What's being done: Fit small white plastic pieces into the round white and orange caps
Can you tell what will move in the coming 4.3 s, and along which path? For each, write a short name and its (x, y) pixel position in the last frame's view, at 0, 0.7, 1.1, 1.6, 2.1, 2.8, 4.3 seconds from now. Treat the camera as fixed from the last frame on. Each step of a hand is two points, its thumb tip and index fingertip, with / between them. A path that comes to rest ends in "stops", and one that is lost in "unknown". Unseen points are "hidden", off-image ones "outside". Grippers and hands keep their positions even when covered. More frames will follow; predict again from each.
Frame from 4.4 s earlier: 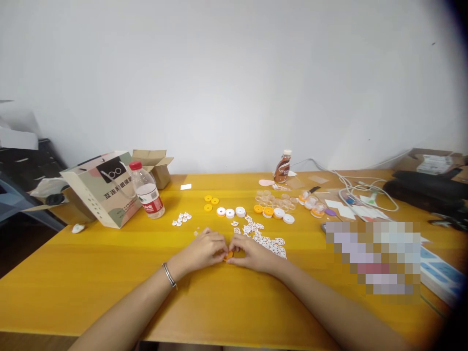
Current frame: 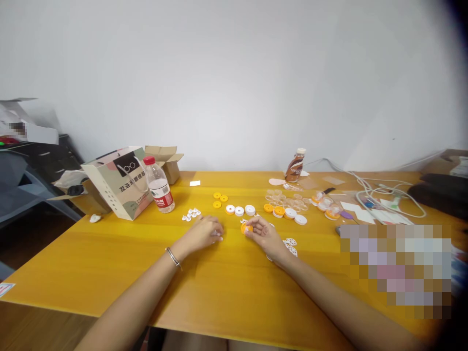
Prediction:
round orange cap: (246, 229) (246, 230) (243, 233) (240, 236) (237, 237) (237, 238) (287, 201)
left hand: (221, 236)/(222, 236) (222, 235)/(221, 238) (229, 235)/(232, 237) (234, 232)/(238, 229) (237, 233)/(237, 234) (240, 233)/(233, 229) (236, 231)/(239, 228)
right hand: (245, 230)/(248, 225) (246, 230)/(247, 224) (244, 235)/(241, 227) (241, 238)/(235, 230) (239, 240)/(237, 225) (238, 241)/(236, 231) (280, 204)/(288, 196)

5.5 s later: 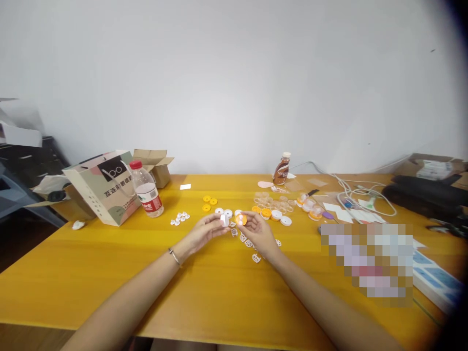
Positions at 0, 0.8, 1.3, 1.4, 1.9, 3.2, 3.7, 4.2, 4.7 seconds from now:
round orange cap: (241, 220) (236, 227) (236, 226) (236, 226) (233, 229) hidden hidden hidden hidden
round white cap: (224, 220) (229, 225) (230, 223) (231, 225) (231, 228) (227, 239) (225, 256) stops
flat white perforated piece: hidden hidden hidden hidden hidden hidden hidden (246, 221) (235, 228)
left hand: (224, 221)/(227, 215) (230, 230)/(235, 217) (228, 227)/(232, 216) (229, 229)/(233, 217) (231, 233)/(234, 224) (228, 246)/(234, 238) (228, 239)/(234, 230) (228, 235)/(230, 235) (230, 234)/(231, 227)
right hand: (238, 225)/(242, 214) (234, 234)/(232, 219) (234, 234)/(232, 218) (234, 233)/(232, 219) (234, 235)/(232, 226) (249, 226)/(248, 221) (272, 246)/(269, 241) (248, 222)/(250, 222) (238, 228)/(238, 225)

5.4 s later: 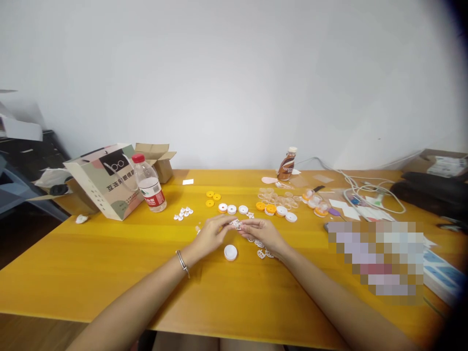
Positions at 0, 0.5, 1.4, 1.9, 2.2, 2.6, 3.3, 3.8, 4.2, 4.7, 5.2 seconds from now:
flat white perforated piece: (235, 224) (236, 223) (247, 214) (244, 218) (241, 224) (239, 224) (238, 228) (237, 228) (236, 225) (230, 246) (230, 248)
flat white perforated piece: (238, 225) (238, 224) (248, 215) (245, 218) (241, 224) (239, 224) (238, 228) (237, 228) (236, 225) (230, 246) (230, 248)
small white plastic piece: hidden hidden hidden (229, 225) (230, 223) (228, 222) (233, 226) (234, 227) (235, 225) (229, 245) (229, 247)
left hand: (232, 225)/(239, 220) (236, 228)/(240, 221) (235, 229)/(242, 222) (228, 225)/(230, 229) (230, 227)/(227, 231) (232, 226)/(231, 213) (240, 233)/(238, 226) (241, 233)/(239, 227) (237, 227)/(239, 217) (233, 250)/(235, 247) (231, 248)/(231, 247)
right hand: (241, 227)/(240, 223) (241, 228)/(238, 223) (250, 216)/(250, 213) (245, 221)/(246, 220) (243, 225)/(245, 223) (241, 228)/(243, 221) (240, 230)/(240, 219) (240, 230)/(240, 219) (240, 227)/(242, 218) (232, 265)/(233, 248) (235, 263)/(232, 251)

